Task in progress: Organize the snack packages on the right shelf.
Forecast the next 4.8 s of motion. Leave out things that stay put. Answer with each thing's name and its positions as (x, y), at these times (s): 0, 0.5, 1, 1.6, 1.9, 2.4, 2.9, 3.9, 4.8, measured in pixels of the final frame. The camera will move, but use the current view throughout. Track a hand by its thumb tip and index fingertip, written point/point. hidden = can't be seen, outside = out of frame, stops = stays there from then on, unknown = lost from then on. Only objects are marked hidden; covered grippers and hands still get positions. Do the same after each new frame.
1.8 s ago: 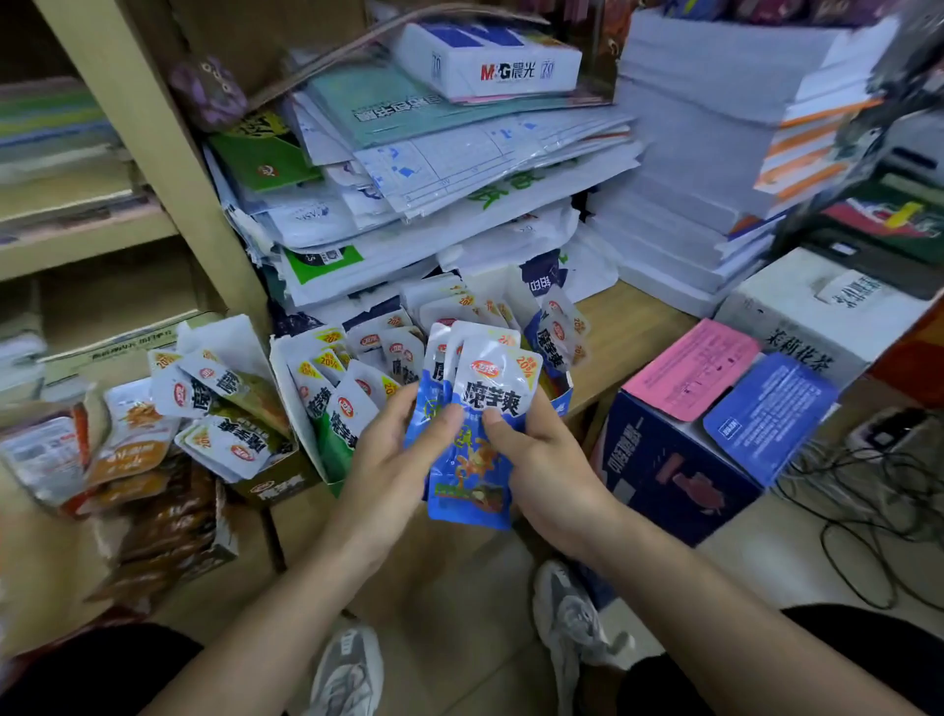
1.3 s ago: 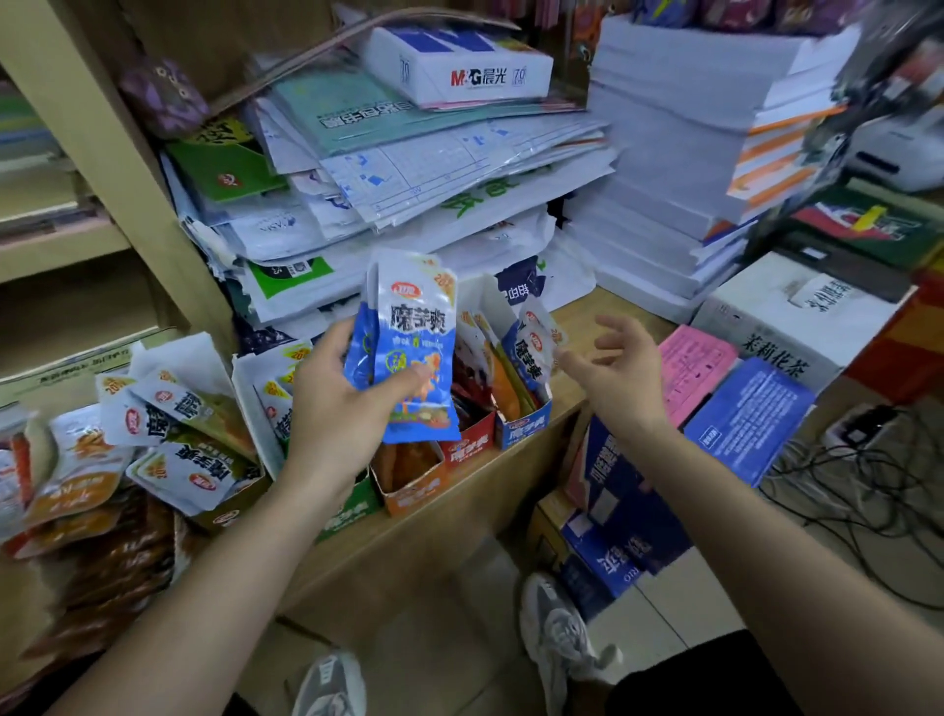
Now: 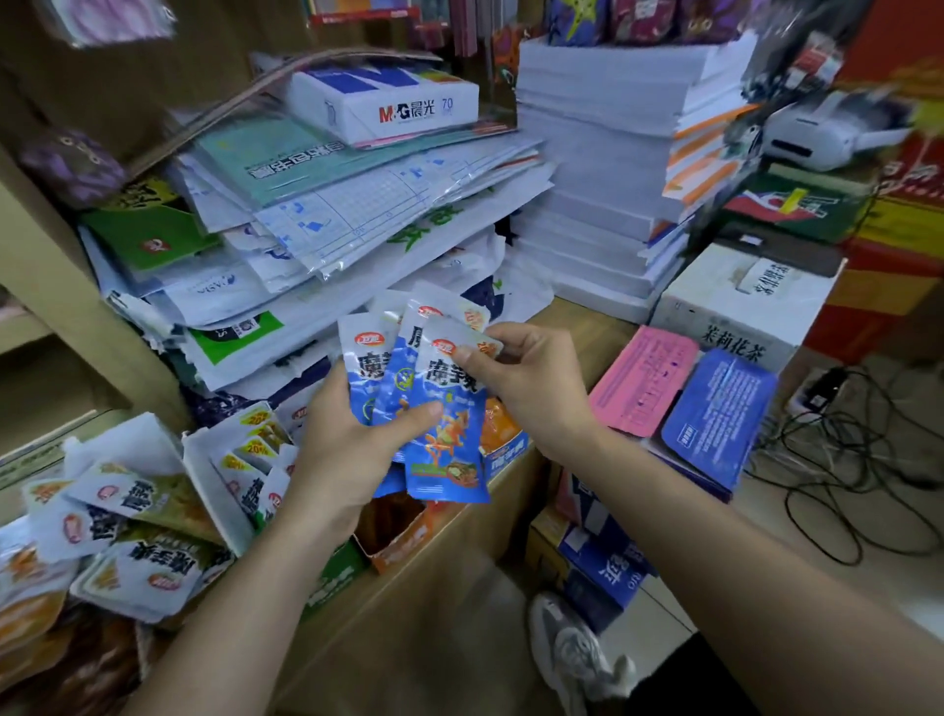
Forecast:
bunch of blue snack packets: (392, 376) (333, 371) (401, 295) (402, 325) (401, 324) (398, 331) (361, 326) (348, 334) (339, 332)
single blue snack packet: (448, 413) (376, 387) (431, 321) (426, 358) (427, 360) (433, 359) hidden hidden hidden
orange snack packet: (499, 425) (499, 425) (499, 425) (500, 389) (542, 326) (511, 322) (434, 332) (428, 337) (401, 301)
gold snack packet: hidden hidden hidden hidden (489, 407) (489, 407) (489, 407) (522, 307) (425, 374)
left hand: (441, 411)/(409, 367) (359, 383)/(328, 352) (419, 315)/(375, 269) (412, 354)/(366, 293) (419, 351)/(368, 294) (420, 356)/(379, 312) (413, 352)/(357, 308) (408, 357)/(346, 320) (410, 360)/(348, 326)
right hand: (459, 348)/(464, 362) (492, 376)/(490, 343) (446, 419)/(465, 371) (477, 407)/(501, 395) (524, 342)/(539, 342) (510, 335)/(507, 326) (474, 370)/(479, 333) (557, 280)/(562, 279) (482, 418)/(460, 355)

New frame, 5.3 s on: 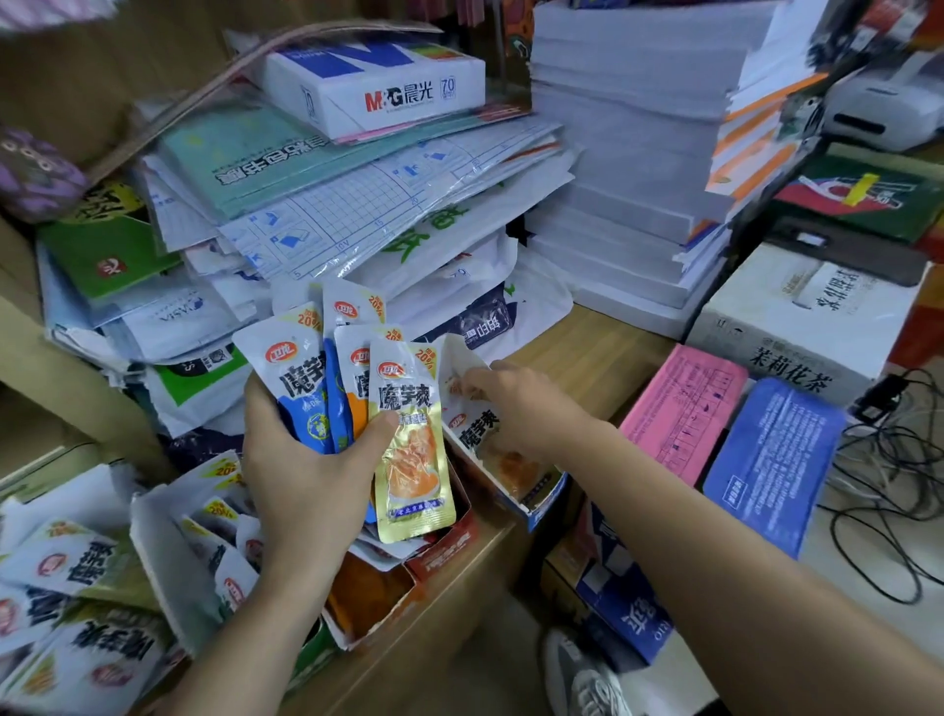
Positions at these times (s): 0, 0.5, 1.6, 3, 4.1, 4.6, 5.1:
bunch of blue snack packets: (307, 384) (307, 385) (314, 388) (18, 420) outside outside outside
orange snack packet: (356, 381) (356, 384) (363, 386) (115, 407) (44, 455) outside outside
gold snack packet: (409, 440) (409, 440) (418, 442) (203, 472) (116, 534) outside outside
gold snack packet: (494, 446) (515, 402) (563, 418) (545, 470) (454, 554) (51, 631) (29, 701)
red snack packet: hidden hidden (523, 403) (495, 394) (406, 454) hidden hidden
left hand: (393, 416)/(313, 371) (393, 415)/(314, 374) (402, 415)/(323, 378) (189, 440)/(22, 396) (110, 484)/outside outside outside
right hand: (483, 447)/(466, 388) (547, 365)/(542, 366) (592, 366)/(574, 355) (584, 379)/(605, 368) (460, 435)/(474, 443) (138, 508)/(156, 495) (64, 674)/(114, 675)

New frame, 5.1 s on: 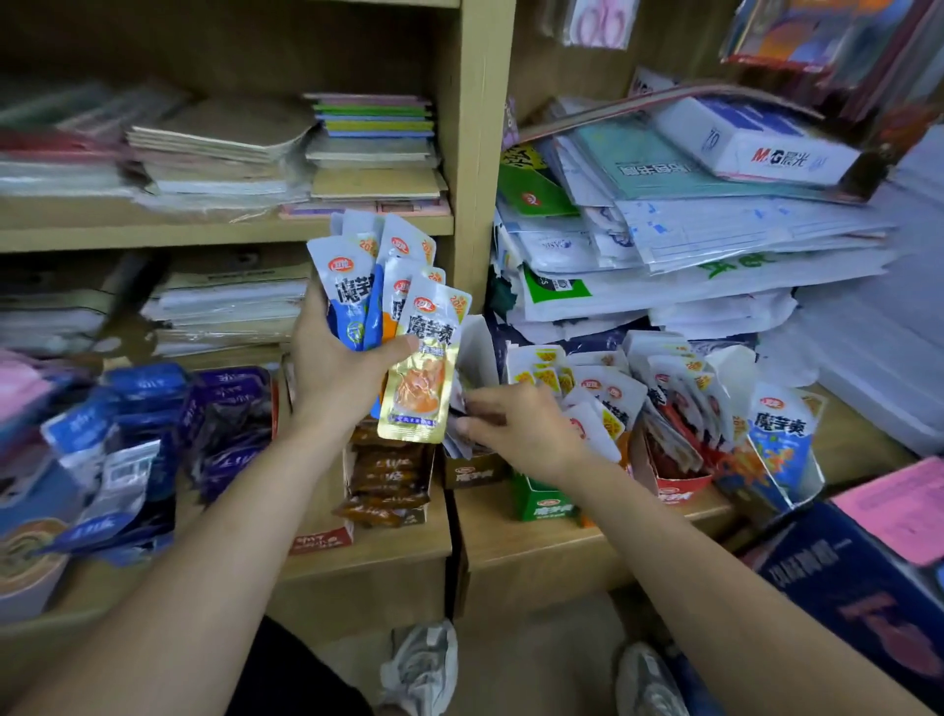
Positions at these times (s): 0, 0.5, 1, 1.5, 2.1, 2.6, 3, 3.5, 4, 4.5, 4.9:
bunch of blue snack packets: (357, 289) (477, 327) (445, 297) (331, 297) (506, 343) (532, 324) (528, 324) (515, 330) (646, 410) (832, 432) (842, 436)
single blue snack packet: hidden hidden hidden hidden hidden (562, 354) (558, 355) (541, 360) (654, 440) (854, 442) (873, 468)
orange snack packet: (398, 307) (526, 338) (500, 349) (400, 339) (566, 381) (703, 346) (688, 351) (625, 411) hidden hidden hidden
gold snack packet: (422, 359) (567, 368) (616, 356) (454, 346) hidden hidden hidden hidden hidden hidden hidden
left hand: (416, 341)/(360, 284) (514, 335)/(491, 317) (489, 329)/(451, 290) (383, 325)/(342, 291) (537, 358)/(524, 332) (548, 337)/(515, 308) (541, 334)/(511, 301) (528, 339)/(500, 305) (624, 356)/(655, 369) (797, 387)/(792, 390) (798, 372)/(786, 381)
right hand: (465, 414)/(486, 431) (559, 378)/(560, 356) (618, 343)/(600, 365) (467, 358)/(466, 363) (565, 366)/(563, 340) (716, 319)/(717, 369) (698, 343)/(713, 394) (630, 349)/(635, 360) (655, 388)/(639, 365) (846, 407)/(810, 408) (889, 430)/(826, 419)

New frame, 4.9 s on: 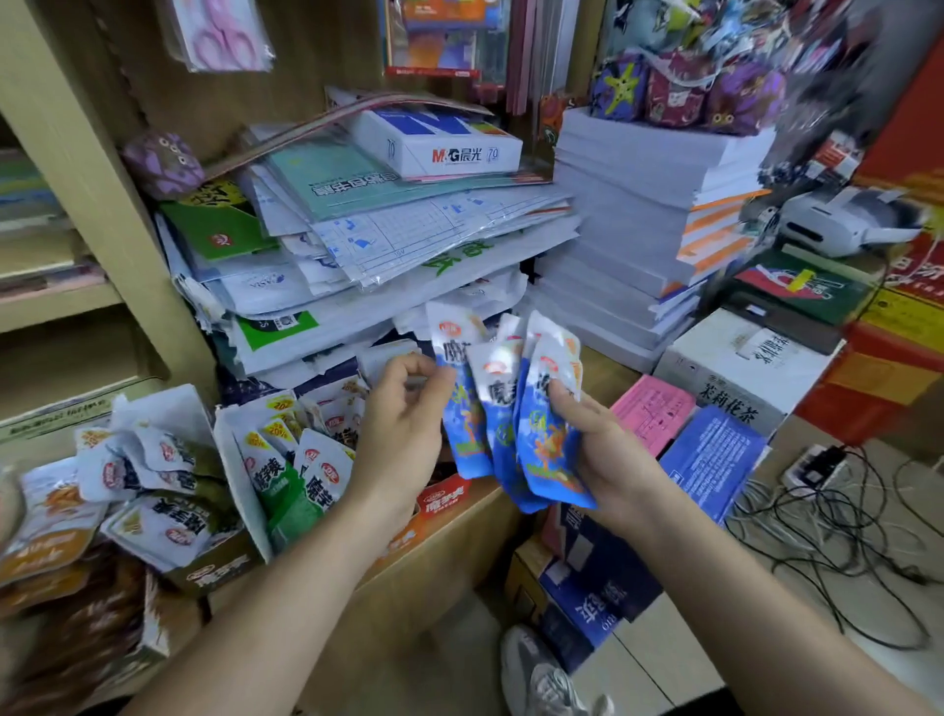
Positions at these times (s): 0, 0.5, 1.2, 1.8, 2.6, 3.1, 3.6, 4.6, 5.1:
bunch of blue snack packets: (509, 406) (488, 412) (535, 412) (587, 358) (504, 409) (495, 402) stops
single blue snack packet: (553, 421) (530, 437) (539, 428) (599, 368) (506, 409) hidden hidden hidden hidden
blue snack display box: (505, 417) (505, 417) (505, 417) (505, 417) (505, 417) (487, 403) (475, 376) (495, 401) (495, 401)
left hand: (454, 362)/(451, 372) (456, 385)/(455, 385) (525, 412)/(528, 373) (493, 419)/(499, 415) (478, 426)/(482, 403) (383, 445)/(383, 408) (408, 492)/(385, 471) (399, 388)/(395, 360) (367, 359)/(373, 360)
right hand: (550, 385)/(516, 388) (521, 400)/(503, 392) (539, 390)/(533, 366) (583, 369)/(592, 336) (527, 421)/(530, 396) (459, 459)/(481, 394) (458, 404)/(455, 368) (411, 450)/(420, 422) (417, 451)/(425, 445)

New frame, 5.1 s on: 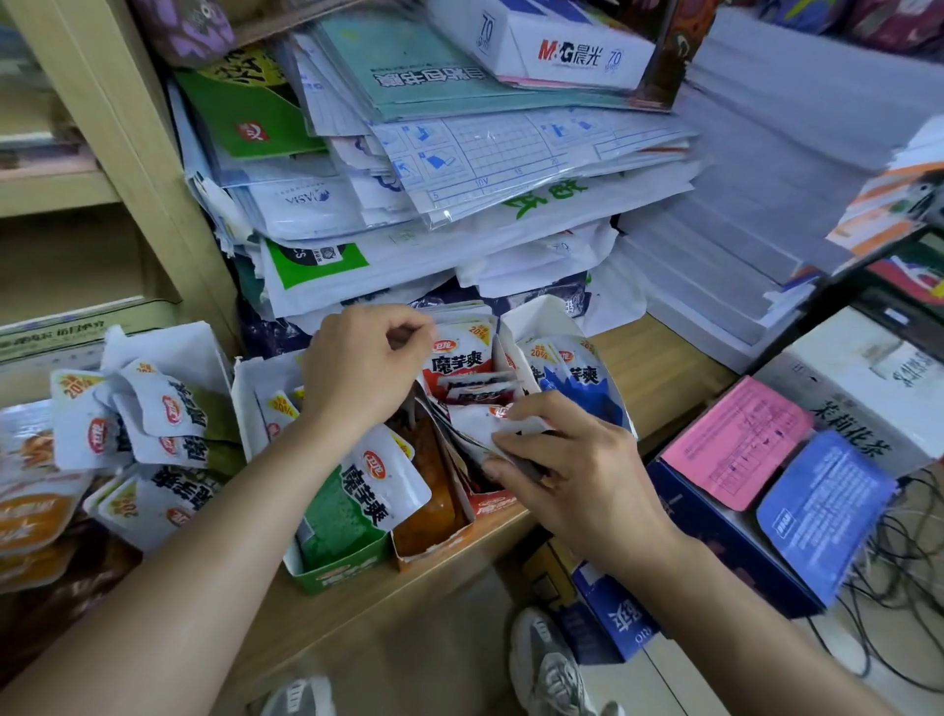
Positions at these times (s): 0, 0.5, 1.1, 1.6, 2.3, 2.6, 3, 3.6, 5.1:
orange snack display box: (428, 502) (428, 502) (428, 502) (423, 478) (444, 512) (465, 531) (463, 524) (461, 530) (448, 526)
green snack packet: (361, 495) (361, 495) (322, 500) (332, 478) stops
left hand: (431, 320)/(436, 322) (355, 404)/(382, 414) (355, 484)/(353, 452) (320, 443)/(364, 373) (432, 514)/(411, 438) (475, 546)/(399, 472) (438, 511)/(443, 470) (462, 545)/(466, 537) (475, 680)/(442, 627)
right hand: (490, 455)/(497, 445) (522, 426)/(432, 375) (466, 447)/(465, 416) (427, 618)/(437, 592) (444, 620)/(489, 515) (452, 648)/(549, 535) (451, 641)/(501, 544) (448, 652)/(556, 537) (446, 651)/(519, 538)

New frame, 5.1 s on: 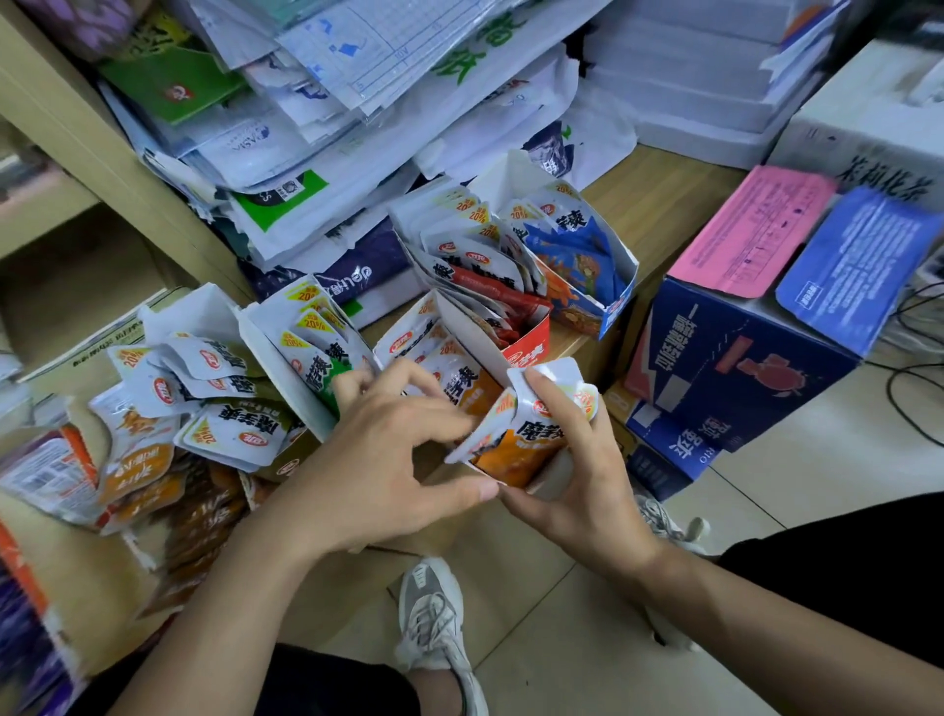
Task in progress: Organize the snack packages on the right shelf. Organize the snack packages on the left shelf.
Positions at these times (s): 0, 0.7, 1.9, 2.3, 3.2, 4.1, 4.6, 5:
orange snack display box: (479, 396) (453, 374) (420, 368) stops
left hand: (500, 475)/(474, 454) (354, 386)/(348, 300) (315, 370)/(293, 392) (317, 362)/(351, 301) (212, 431)/(165, 377) (151, 346)/(130, 310) (69, 493)/(69, 458) (41, 660)/(31, 570)
right hand: (493, 481)/(529, 374) (452, 447)/(498, 337) (391, 450)/(394, 382) (399, 460)/(397, 397) (329, 494)/(287, 417) (242, 392)/(249, 346) (244, 389)/(235, 370) (179, 499)/(111, 465)

